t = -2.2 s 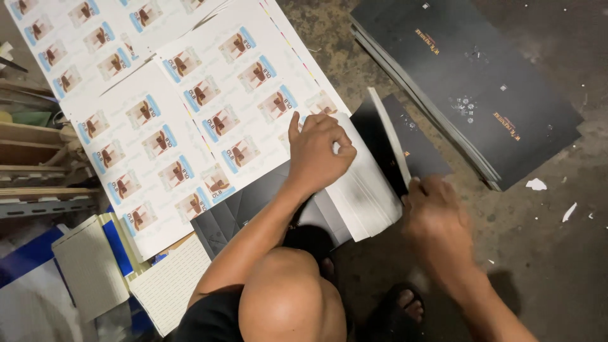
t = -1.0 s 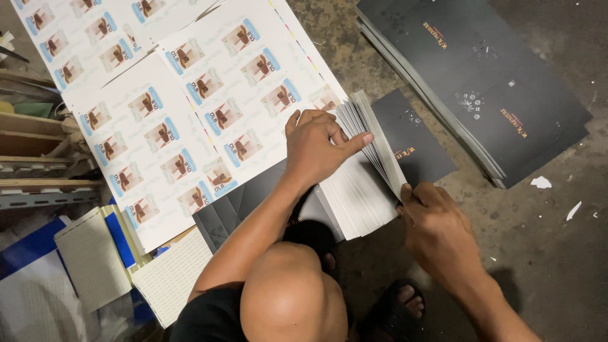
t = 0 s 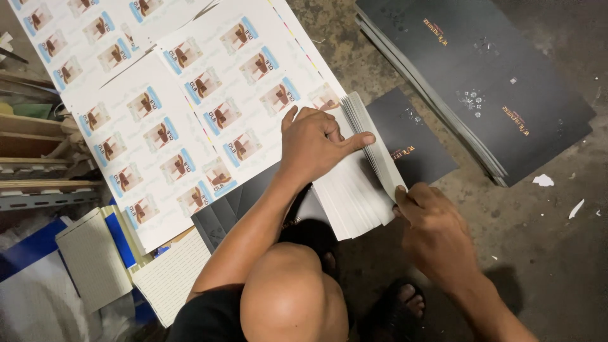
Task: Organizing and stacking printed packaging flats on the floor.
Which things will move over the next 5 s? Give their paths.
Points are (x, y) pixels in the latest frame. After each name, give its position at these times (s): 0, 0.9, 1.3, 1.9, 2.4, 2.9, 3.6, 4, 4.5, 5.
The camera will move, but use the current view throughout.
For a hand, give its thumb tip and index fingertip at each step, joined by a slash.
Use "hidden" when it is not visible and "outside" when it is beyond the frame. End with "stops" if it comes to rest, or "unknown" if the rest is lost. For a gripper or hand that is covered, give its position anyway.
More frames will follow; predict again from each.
right hand: (407, 215)/(398, 190) (400, 210)/(398, 188) (403, 208)/(402, 185) (405, 207)/(395, 187) (405, 212)/(394, 190) (400, 211)/(395, 188) (421, 208)/(418, 186) (413, 222)/(397, 196) (415, 217)/(399, 192) (409, 203)/(413, 183)

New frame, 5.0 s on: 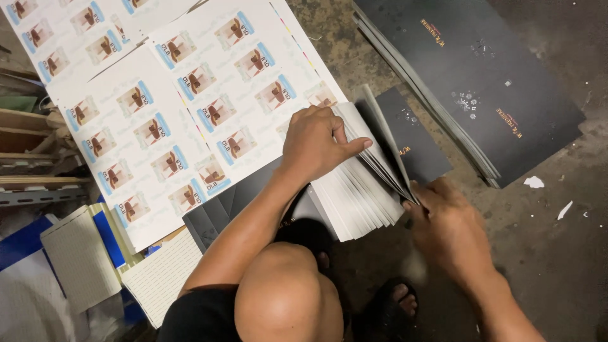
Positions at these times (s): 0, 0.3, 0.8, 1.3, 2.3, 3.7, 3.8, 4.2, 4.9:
left hand: (369, 146)/(333, 153) (362, 151)/(358, 124) (369, 149)/(351, 150) (366, 150)/(348, 148) (371, 142)/(333, 152) (361, 138)/(341, 147) (373, 138)/(334, 152) stops
right hand: (409, 203)/(413, 184) (436, 166)/(451, 158) (442, 168)/(462, 161) (411, 205)/(421, 193) (399, 213)/(411, 192) (400, 212)/(410, 199) (399, 214)/(411, 202) (401, 212)/(411, 195) (399, 211)/(408, 190)

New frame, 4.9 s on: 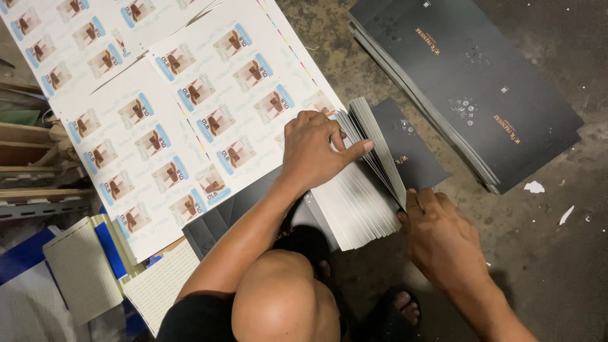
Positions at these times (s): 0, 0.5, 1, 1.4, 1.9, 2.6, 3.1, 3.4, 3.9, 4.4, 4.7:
left hand: (372, 150)/(334, 158) (355, 155)/(351, 148) (381, 153)/(334, 159) (378, 152)/(335, 156) (377, 152)/(337, 157) (374, 144)/(347, 153) (384, 153)/(338, 156) (380, 151)/(338, 154) (375, 151)/(339, 154) (371, 160)/(357, 138) (404, 134)/(376, 118)
right hand: (400, 218)/(409, 197) (399, 207)/(418, 203) (402, 219)/(410, 206) (403, 218)/(410, 197) (403, 216)/(410, 195) (408, 210)/(416, 195) (410, 219)/(411, 193) (407, 218)/(411, 194) (406, 217)/(411, 194) (411, 209)/(434, 156) (403, 172)/(408, 139)

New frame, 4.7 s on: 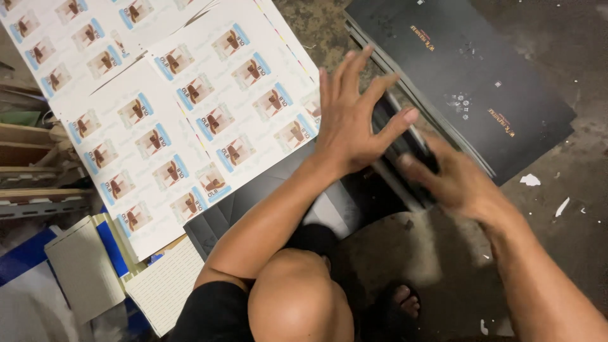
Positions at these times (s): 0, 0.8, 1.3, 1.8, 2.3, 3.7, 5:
bundle of black printed packaging flats: (333, 195) (334, 211) (326, 218) (508, 128) (544, 70) (503, 93) (503, 93)
bundle of black printed packaging flats: hidden hidden (349, 195) (349, 195) (349, 195) (365, 164) (358, 192)
left hand: (405, 125)/(378, 110) (187, 212)/(194, 222) (218, 253)/(233, 273) (315, 47)/(298, 77) outside (341, 167)/(336, 158) (357, 147)/(363, 139)
right hand: (404, 164)/(410, 132) (435, 164)/(443, 161) (415, 198)/(417, 210) outside/(592, 173) outside (477, 160)/(494, 155) (429, 221)/(433, 188)

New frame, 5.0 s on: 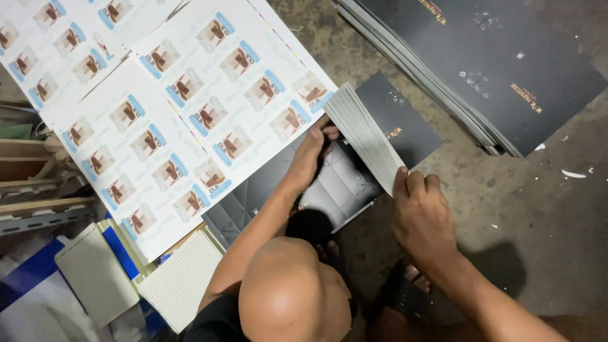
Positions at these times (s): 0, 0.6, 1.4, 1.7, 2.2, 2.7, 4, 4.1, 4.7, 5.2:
left hand: (324, 134)/(332, 124) (350, 143)/(334, 120) (352, 145)/(340, 121) (350, 145)/(327, 114) (362, 140)/(336, 150) (361, 143)/(336, 153) (356, 142)/(334, 150) (355, 142)/(332, 144) (367, 140)/(338, 154) (362, 141)/(338, 153)
right hand: (405, 205)/(405, 169) (404, 206)/(405, 171) (401, 209)/(403, 178) (394, 207)/(403, 175) (391, 202)/(404, 173) stops

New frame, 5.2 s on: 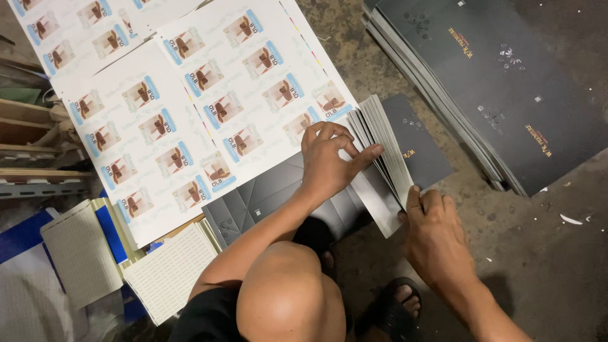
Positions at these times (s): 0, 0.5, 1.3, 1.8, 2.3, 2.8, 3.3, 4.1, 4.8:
left hand: (381, 156)/(353, 164) (378, 153)/(353, 163) (354, 154)/(362, 147) (388, 152)/(361, 155) (383, 152)/(357, 156) (380, 150)/(358, 155) (377, 150)/(355, 156) (389, 150)/(356, 162) (384, 147)/(356, 161)
right hand: (401, 217)/(413, 190) (402, 217)/(414, 189) (415, 207)/(420, 181) (417, 223)/(417, 188) (411, 217)/(417, 187) (410, 220)/(416, 186) (407, 215)/(414, 184) (410, 213)/(415, 186) (412, 213)/(416, 183)

